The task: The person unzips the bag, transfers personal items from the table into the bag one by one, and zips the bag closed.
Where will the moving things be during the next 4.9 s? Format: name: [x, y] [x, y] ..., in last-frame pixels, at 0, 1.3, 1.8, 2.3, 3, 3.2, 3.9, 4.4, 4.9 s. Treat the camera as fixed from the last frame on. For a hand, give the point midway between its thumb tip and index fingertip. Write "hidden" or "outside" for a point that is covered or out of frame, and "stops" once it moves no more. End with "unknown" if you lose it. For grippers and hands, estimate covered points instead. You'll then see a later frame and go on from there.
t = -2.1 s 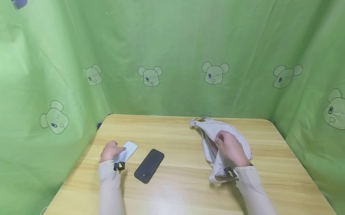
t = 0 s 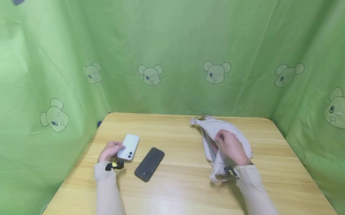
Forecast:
pale mint smartphone: [128, 148] [132, 141] [136, 138] [142, 136] [152, 134] [156, 134] [168, 136] [177, 138] [192, 143]
left hand: [133, 146] [138, 140] [142, 138] [148, 136] [156, 134] [161, 134] [172, 135] [181, 137] [195, 141]

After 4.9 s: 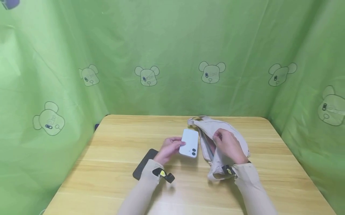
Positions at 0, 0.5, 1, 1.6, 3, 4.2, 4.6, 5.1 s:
pale mint smartphone: [189, 143] [200, 143] [205, 142] [206, 143] hidden hidden hidden hidden
left hand: [193, 141] [203, 141] [208, 140] [210, 140] [213, 136] [211, 136] [192, 132] [164, 133]

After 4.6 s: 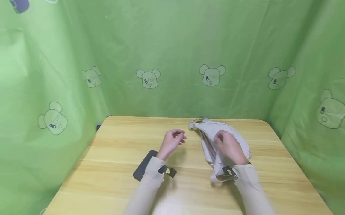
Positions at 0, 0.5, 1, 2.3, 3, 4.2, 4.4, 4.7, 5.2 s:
black smartphone: [146, 164] [146, 164] [146, 164] [149, 165] [150, 163] [161, 142] [165, 140] [170, 137] [179, 134]
left hand: [192, 134] [164, 134] [156, 147] [154, 161] [154, 157] [165, 139] [168, 138] [172, 135] [181, 134]

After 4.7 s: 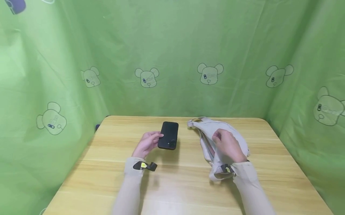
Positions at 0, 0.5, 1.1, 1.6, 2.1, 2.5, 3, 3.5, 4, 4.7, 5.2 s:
black smartphone: [168, 136] [177, 133] [189, 137] [197, 143] [201, 145] [203, 144] [205, 144] [205, 144] [206, 145] stops
left hand: [171, 134] [180, 133] [190, 137] [198, 142] [203, 144] [206, 143] [209, 142] [210, 143] [209, 142] [209, 139] [210, 139]

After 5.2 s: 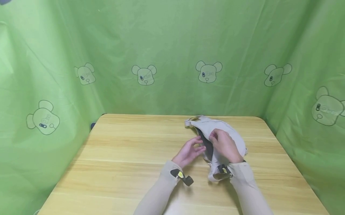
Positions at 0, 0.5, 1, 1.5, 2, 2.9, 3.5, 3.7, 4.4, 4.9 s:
left hand: [208, 138] [209, 139] [212, 143] [211, 141] [215, 143] [215, 142] [210, 139] [209, 140] [190, 129] [192, 120]
right hand: [218, 137] [218, 137] [219, 137] [220, 136] [219, 137] [217, 138] [217, 139] [218, 139] [242, 146] [251, 159]

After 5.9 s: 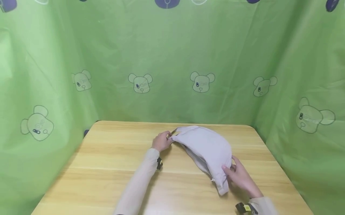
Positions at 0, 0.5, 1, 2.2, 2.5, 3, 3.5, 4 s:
light gray zippered bag: [206, 152] [192, 146] [181, 142] [178, 140] stops
left hand: [180, 138] [167, 149] [158, 156] [197, 148] [207, 159] [209, 156] stops
right hand: [234, 159] [224, 147] [213, 140] [217, 152] stops

